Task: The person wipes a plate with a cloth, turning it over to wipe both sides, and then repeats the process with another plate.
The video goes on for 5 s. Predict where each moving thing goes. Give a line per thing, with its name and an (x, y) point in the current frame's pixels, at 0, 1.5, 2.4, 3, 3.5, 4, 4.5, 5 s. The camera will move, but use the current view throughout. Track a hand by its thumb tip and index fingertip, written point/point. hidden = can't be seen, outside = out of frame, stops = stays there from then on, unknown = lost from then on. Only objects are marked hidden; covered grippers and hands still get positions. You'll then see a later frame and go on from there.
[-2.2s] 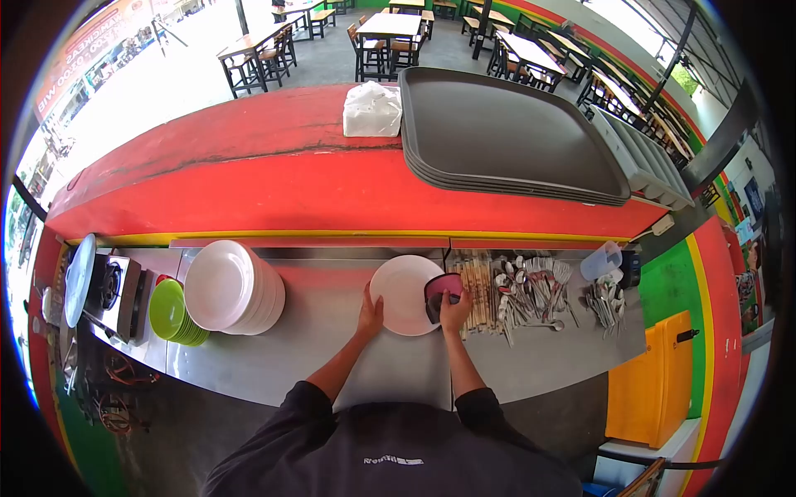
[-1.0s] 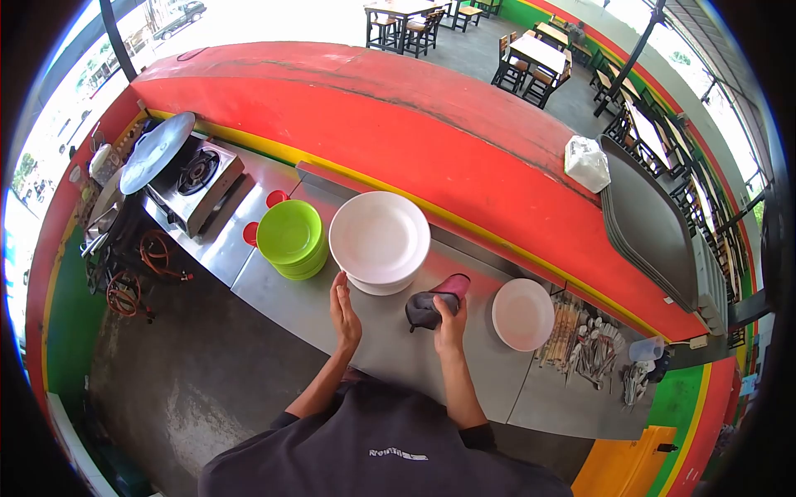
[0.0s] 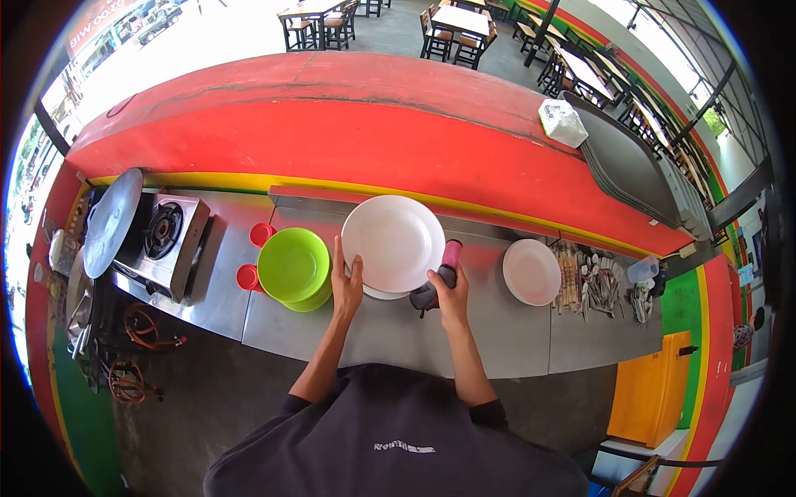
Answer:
pink and dark gray cloth: (440, 277) (532, 301) (550, 333) (529, 354) (523, 342) (529, 348) (537, 318) (543, 313)
white plate: (393, 244) (470, 301) (496, 338) (497, 334) (517, 341) (513, 336) (520, 335) (532, 341)
left hand: (358, 257)/(338, 236) (438, 308)/(439, 299) (473, 355)/(472, 346) (477, 348)/(475, 339) (497, 343)/(499, 338) (489, 341)/(493, 346) (502, 340)/(501, 344) (523, 333)/(515, 345)
right hand: (430, 272)/(440, 260) (527, 304)/(530, 293) (545, 337)/(546, 328) (523, 383)/(521, 350) (515, 367)/(513, 333) (520, 377)/(522, 343) (521, 342)/(533, 305) (526, 343)/(535, 307)

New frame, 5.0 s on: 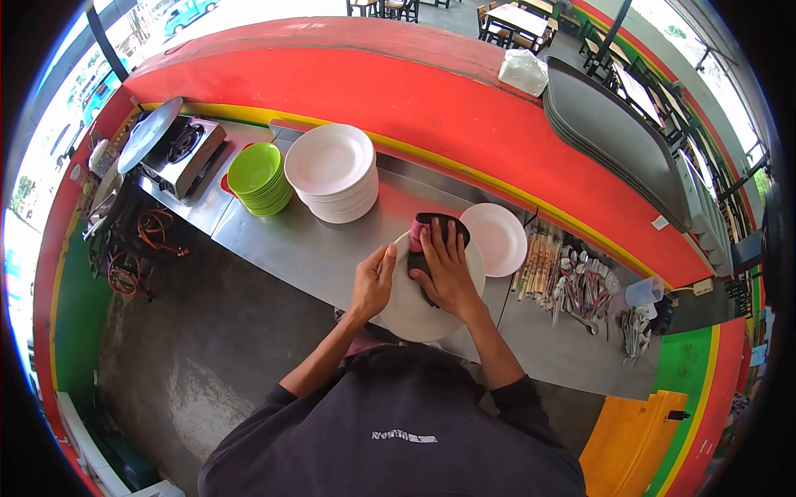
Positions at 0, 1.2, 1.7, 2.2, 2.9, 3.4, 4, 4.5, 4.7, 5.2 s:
pink and dark gray cloth: (435, 242) (464, 251) (463, 258) (470, 245) (478, 263) (468, 250) (430, 286) (416, 295) (419, 297) (440, 292)
white plate: (428, 282) (429, 265) (426, 289) (432, 273) (435, 288) (430, 283) (437, 238) (423, 243) (414, 245) (402, 271)
left hand: (393, 247)/(391, 266) (394, 247)/(401, 245) (424, 249)/(421, 249) (420, 244)/(420, 245) (434, 251)/(428, 250) (420, 249)/(416, 256) (388, 229)/(392, 243) (368, 229)/(372, 243) (360, 227)/(368, 235) (357, 243)/(364, 258)
right hand: (410, 274)/(423, 229) (450, 246)/(484, 226) (445, 265)/(468, 230) (452, 246)/(484, 219) (461, 266)/(488, 236) (451, 258)/(479, 224) (412, 294)/(454, 263) (412, 321)/(404, 286) (418, 321)/(404, 290) (426, 297)/(438, 278)

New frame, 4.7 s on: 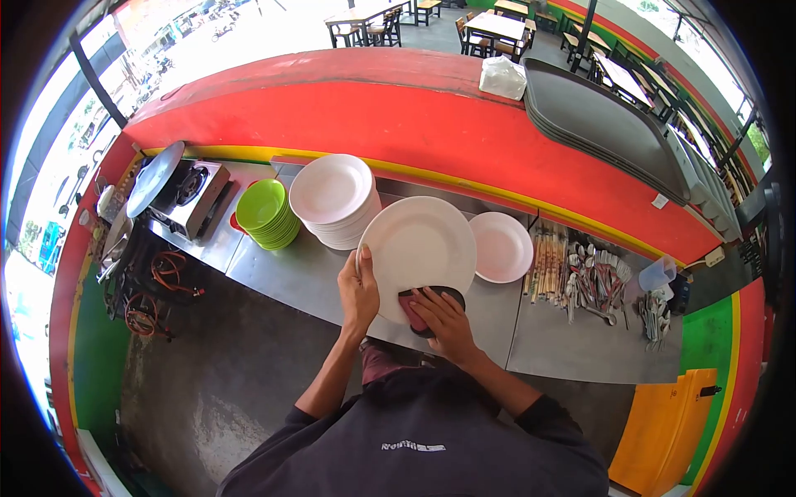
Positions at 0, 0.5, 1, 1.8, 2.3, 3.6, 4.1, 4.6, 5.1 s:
pink and dark gray cloth: (429, 308) (447, 300) (477, 293) (468, 290) (459, 297) (459, 286) (465, 282) (481, 285) (478, 300)
white plate: (417, 258) (409, 284) (419, 295) (417, 298) (416, 277) (422, 261) (426, 302) (441, 278) (439, 280)
left hand: (364, 246)/(373, 255) (363, 263)/(372, 277) (373, 286)/(388, 289) (386, 283)/(383, 304) (373, 273)/(384, 284) (370, 265)/(387, 271) (425, 268)/(413, 283) (402, 256)/(397, 282) (413, 246)/(414, 270)
right hand: (431, 332)/(414, 303) (435, 307)/(443, 287) (461, 284)/(471, 267) (474, 270)/(465, 266) (476, 269)/(464, 265) (478, 261)/(467, 260) (451, 271)/(458, 266) (499, 259)/(487, 253) (490, 269)/(475, 266)

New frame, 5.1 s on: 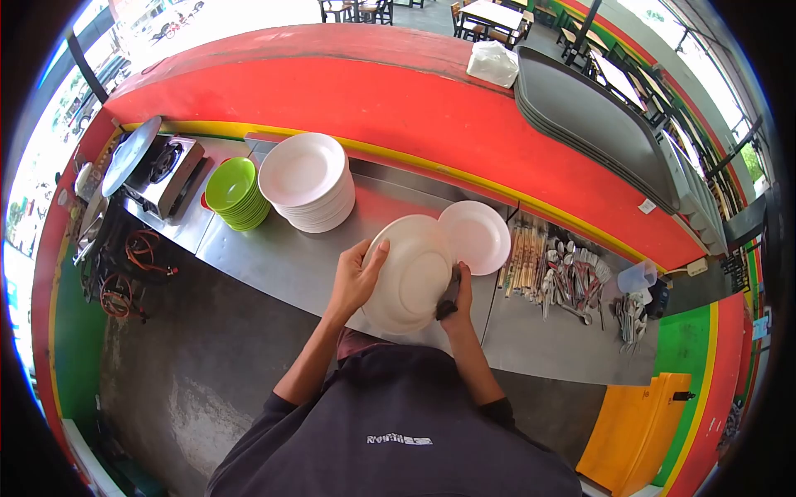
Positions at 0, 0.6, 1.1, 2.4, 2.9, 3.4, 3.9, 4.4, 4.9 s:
pink and dark gray cloth: (449, 294) (440, 286) (449, 283) (454, 311) (486, 317) (511, 322) (513, 273) (514, 258) (517, 257)
white plate: (408, 273) (396, 310) (413, 246) (446, 282) (450, 326) (465, 292) (469, 255) (474, 237) (472, 234)
left hand: (380, 237)/(381, 263) (413, 273)/(403, 285) (355, 236)/(374, 264) (441, 313)/(431, 315) (431, 363)/(428, 343) (435, 267)/(435, 246) (438, 239)/(434, 219) (445, 224)/(441, 208) (438, 223)/(435, 217)
right hand: (464, 264)/(448, 259) (432, 274)/(436, 259) (464, 269)/(468, 250) (473, 280)/(451, 269) (504, 306)/(471, 305) (504, 307)/(511, 307) (506, 262)/(513, 265) (507, 246)/(515, 250) (513, 243)/(519, 250)

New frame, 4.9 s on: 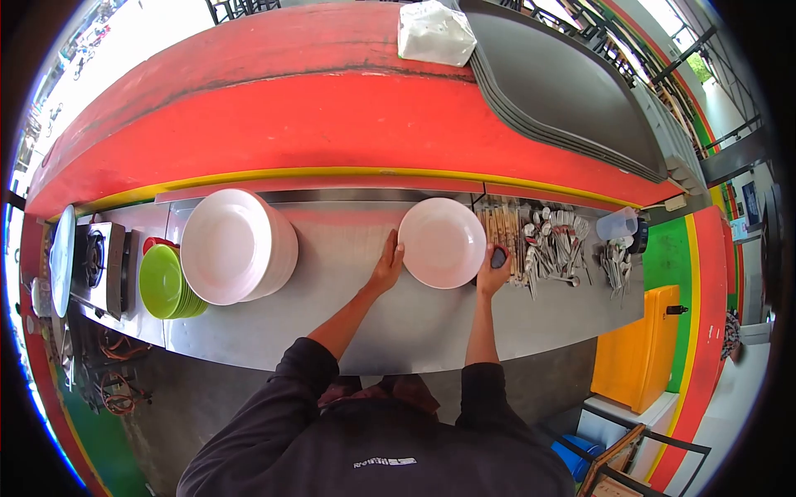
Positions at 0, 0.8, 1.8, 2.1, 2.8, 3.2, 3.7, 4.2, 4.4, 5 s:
pink and dark gray cloth: (498, 257) (312, 303) (272, 268) (267, 269) (267, 299) (269, 311) (183, 290) (187, 308) (203, 279) (184, 304)
white plate: (226, 246) (226, 246) (221, 241) (220, 243) (215, 261) (202, 283) (218, 304) (214, 307) (207, 303) (215, 304)
left hand: (400, 244)/(393, 231) (232, 312)/(244, 298) (184, 261)/(173, 242) (186, 262)/(174, 244) (179, 284)/(164, 264) (157, 301)/(159, 279) (168, 302)/(179, 286) (166, 304)/(176, 287) (160, 305)/(171, 287) (169, 304)/(178, 285)
right hand: (491, 244)/(497, 247) (319, 289)/(335, 278) (258, 249)/(282, 222) (254, 252)/(271, 224) (256, 272)/(270, 246) (262, 286)/(286, 256) (182, 308)/(175, 272) (194, 334)/(172, 300) (201, 300)/(193, 263) (185, 332)/(174, 291)

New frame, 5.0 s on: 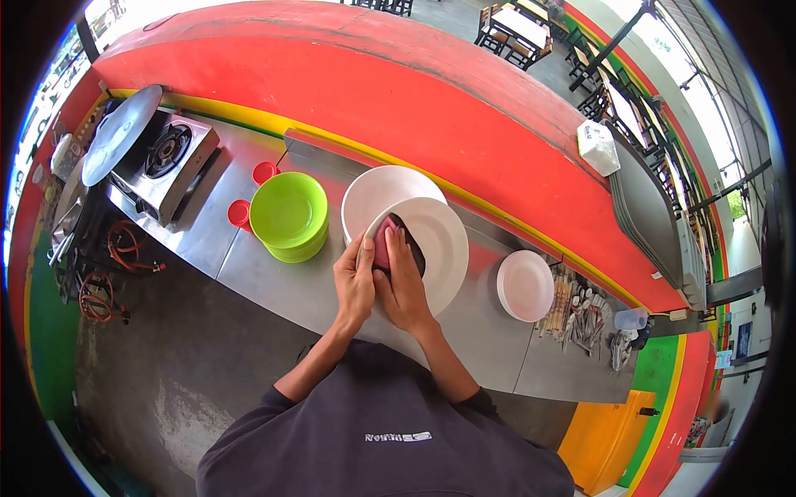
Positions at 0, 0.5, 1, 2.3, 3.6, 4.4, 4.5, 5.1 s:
pink and dark gray cloth: (397, 247) (414, 256) (383, 255) (464, 296) (469, 334) (443, 315) (438, 311) (431, 313)
white plate: (413, 261) (398, 255) (406, 248) (420, 321) (436, 338) (404, 319) (402, 311) (402, 317)
left hand: (367, 239)/(372, 227) (354, 233)/(359, 223) (360, 226)/(367, 218) (396, 301)/(399, 287) (417, 353)/(430, 335) (385, 322)/(388, 305) (385, 315)/(387, 304) (371, 316)/(376, 296)
right hand: (374, 274)/(390, 231) (395, 277)/(409, 239) (363, 287)/(372, 239) (449, 302)/(478, 268) (486, 326)/(493, 303) (449, 295)/(457, 286) (440, 293)/(449, 280) (456, 292)/(456, 284)

